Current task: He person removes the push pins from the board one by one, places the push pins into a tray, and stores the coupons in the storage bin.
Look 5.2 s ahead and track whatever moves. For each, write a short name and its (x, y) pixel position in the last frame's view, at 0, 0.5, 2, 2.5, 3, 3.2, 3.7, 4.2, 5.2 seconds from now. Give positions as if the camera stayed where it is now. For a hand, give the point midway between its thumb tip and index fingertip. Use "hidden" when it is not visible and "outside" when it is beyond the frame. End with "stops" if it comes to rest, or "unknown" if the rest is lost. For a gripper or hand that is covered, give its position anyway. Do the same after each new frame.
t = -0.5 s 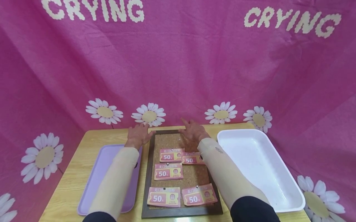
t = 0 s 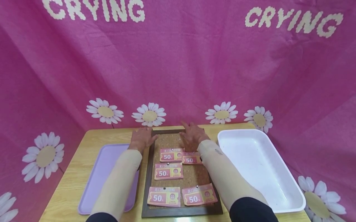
left hand: (158, 132) (159, 135) (168, 142) (168, 144) (170, 146) (170, 146) (174, 147) stops

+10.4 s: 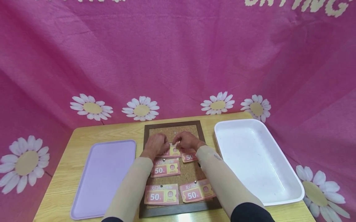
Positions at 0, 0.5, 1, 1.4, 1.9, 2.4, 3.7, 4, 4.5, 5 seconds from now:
pink and yellow coupon: (170, 150) (169, 149) (169, 147) (168, 145) (169, 143) (169, 143) (179, 140) (181, 141) (184, 142) (187, 143)
left hand: (169, 142) (168, 142) (165, 141) (162, 140) (159, 140) (151, 141) (140, 143) (137, 144) (133, 147) (130, 150)
right hand: (178, 145) (177, 143) (176, 138) (174, 137) (174, 136) (175, 136) (185, 134) (187, 134) (190, 134) (194, 136)

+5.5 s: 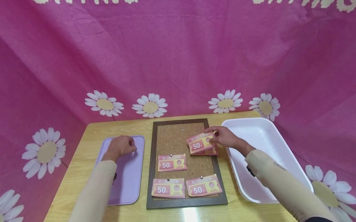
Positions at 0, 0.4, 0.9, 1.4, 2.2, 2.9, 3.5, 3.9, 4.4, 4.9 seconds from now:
pink and yellow coupon: (201, 142) (207, 144) (215, 145) (226, 147) (243, 152) (247, 157) stops
left hand: (138, 146) (138, 149) (137, 152) (136, 155) (131, 159) (129, 161) (129, 162) (131, 161) (133, 154) (133, 149)
right hand: (208, 135) (214, 137) (221, 137) (231, 138) (244, 145) (249, 149) (251, 150) (251, 149) (248, 140) (245, 139)

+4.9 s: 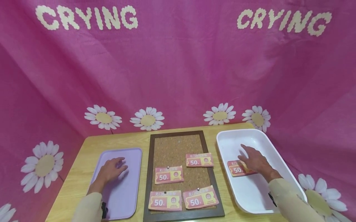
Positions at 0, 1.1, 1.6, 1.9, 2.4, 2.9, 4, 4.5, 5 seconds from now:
left hand: (131, 160) (139, 164) (146, 164) (149, 164) (157, 162) (162, 163) (175, 161) (181, 162) (184, 160)
right hand: (239, 149) (234, 150) (227, 149) (223, 148) (218, 147) (210, 146) (204, 151) (205, 155) (205, 156)

